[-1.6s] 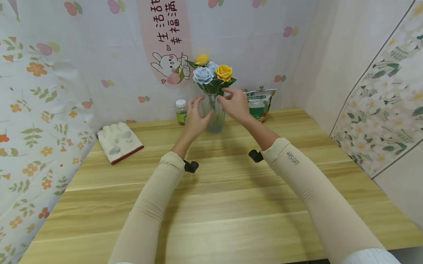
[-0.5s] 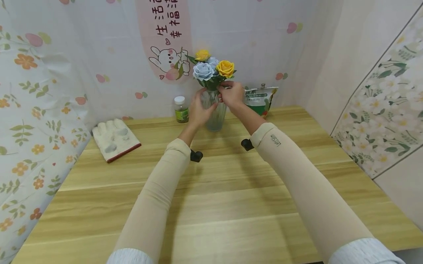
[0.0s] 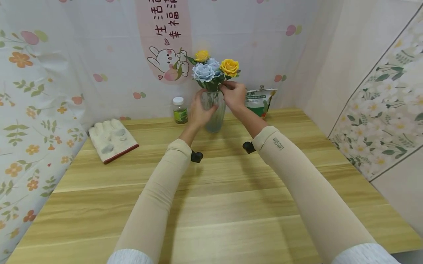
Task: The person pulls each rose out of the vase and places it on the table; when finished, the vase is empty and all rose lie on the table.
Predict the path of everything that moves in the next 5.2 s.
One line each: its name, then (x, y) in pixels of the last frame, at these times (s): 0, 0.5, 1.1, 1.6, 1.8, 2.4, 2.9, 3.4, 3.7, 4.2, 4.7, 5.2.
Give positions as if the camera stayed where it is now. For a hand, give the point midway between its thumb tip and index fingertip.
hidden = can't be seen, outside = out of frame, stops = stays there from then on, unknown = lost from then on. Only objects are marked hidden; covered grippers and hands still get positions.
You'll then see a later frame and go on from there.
ribbed glass vase: (213, 114) (214, 114) (214, 114) (214, 114) (214, 114) (213, 114) (213, 114) (213, 114) (214, 114) (213, 117) (208, 123) (201, 132)
yellow rose: (229, 68) (232, 67) (230, 68) (232, 65) (229, 65) (234, 71) (234, 69) (235, 67) (239, 65) (240, 59) (240, 60) (228, 62)
left hand: (213, 96) (212, 97) (213, 97) (213, 97) (213, 97) (212, 98) (212, 97) (213, 97) (215, 96) (213, 100) (207, 107) (199, 116)
right hand: (222, 83) (224, 81) (222, 81) (226, 83) (222, 82) (220, 85) (219, 86) (219, 87) (222, 87) (222, 87) (226, 90) (211, 101)

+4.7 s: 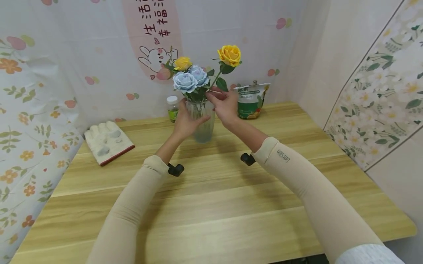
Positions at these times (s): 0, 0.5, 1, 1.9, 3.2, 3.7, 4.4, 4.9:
ribbed glass vase: (202, 121) (194, 130) (192, 137) stops
yellow rose: (229, 56) (216, 59) (221, 67) (276, 56) (280, 84) (283, 108) (281, 124) (282, 124)
left hand: (200, 105) (191, 114) (189, 122) stops
right hand: (217, 87) (203, 99) (202, 106) (227, 89) (288, 120) (300, 136) (301, 144) (301, 144)

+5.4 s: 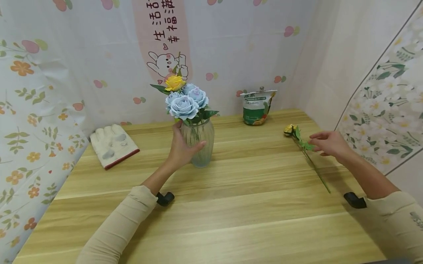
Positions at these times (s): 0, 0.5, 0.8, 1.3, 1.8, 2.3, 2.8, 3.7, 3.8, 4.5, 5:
light blue rose: (198, 98) (198, 98) (198, 98) (198, 98) (198, 98) (198, 98) (199, 101) (208, 99) (208, 99) (217, 91) (227, 90)
right hand: (312, 139) (274, 137) (257, 139) (232, 134) (215, 123) (207, 121) (205, 121) (204, 113) (205, 112) (207, 111) (213, 109)

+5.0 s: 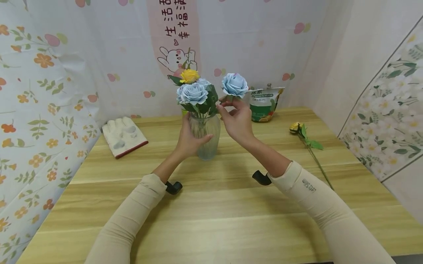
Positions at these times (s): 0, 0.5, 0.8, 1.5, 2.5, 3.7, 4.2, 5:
light blue rose: (235, 86) (236, 87) (235, 87) (244, 88) (271, 70) (316, 66) (296, 87) (284, 113)
right hand: (221, 103) (220, 107) (216, 110) (216, 111) (233, 99) (292, 112) (294, 125) (290, 138)

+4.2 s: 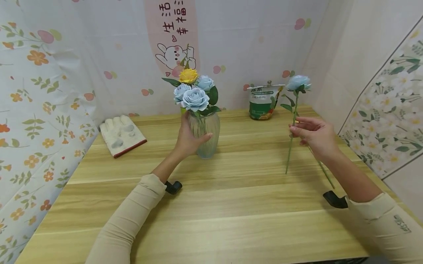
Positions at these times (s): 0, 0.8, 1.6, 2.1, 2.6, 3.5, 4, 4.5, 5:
light blue rose: (298, 84) (286, 111) (276, 120) (274, 123) (278, 124) stops
right hand: (295, 123) (291, 136) (289, 142) (286, 144) (290, 139) (256, 139) (230, 135) (211, 125) (203, 117)

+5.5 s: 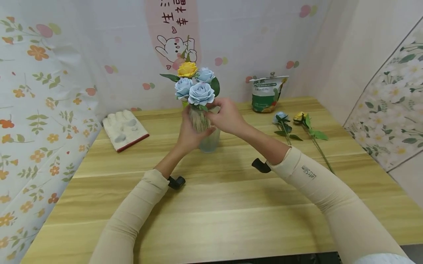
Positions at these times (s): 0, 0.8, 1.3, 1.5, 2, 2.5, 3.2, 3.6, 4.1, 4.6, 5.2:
light blue rose: (201, 94) (206, 90) (212, 88) (214, 85) (224, 81) (222, 84) (230, 86) (232, 87) (254, 89) (310, 101) (327, 52)
right hand: (205, 110) (204, 106) (206, 102) (208, 106) (212, 100) (210, 104) (211, 103) (210, 107) (218, 104) (245, 101) (275, 100)

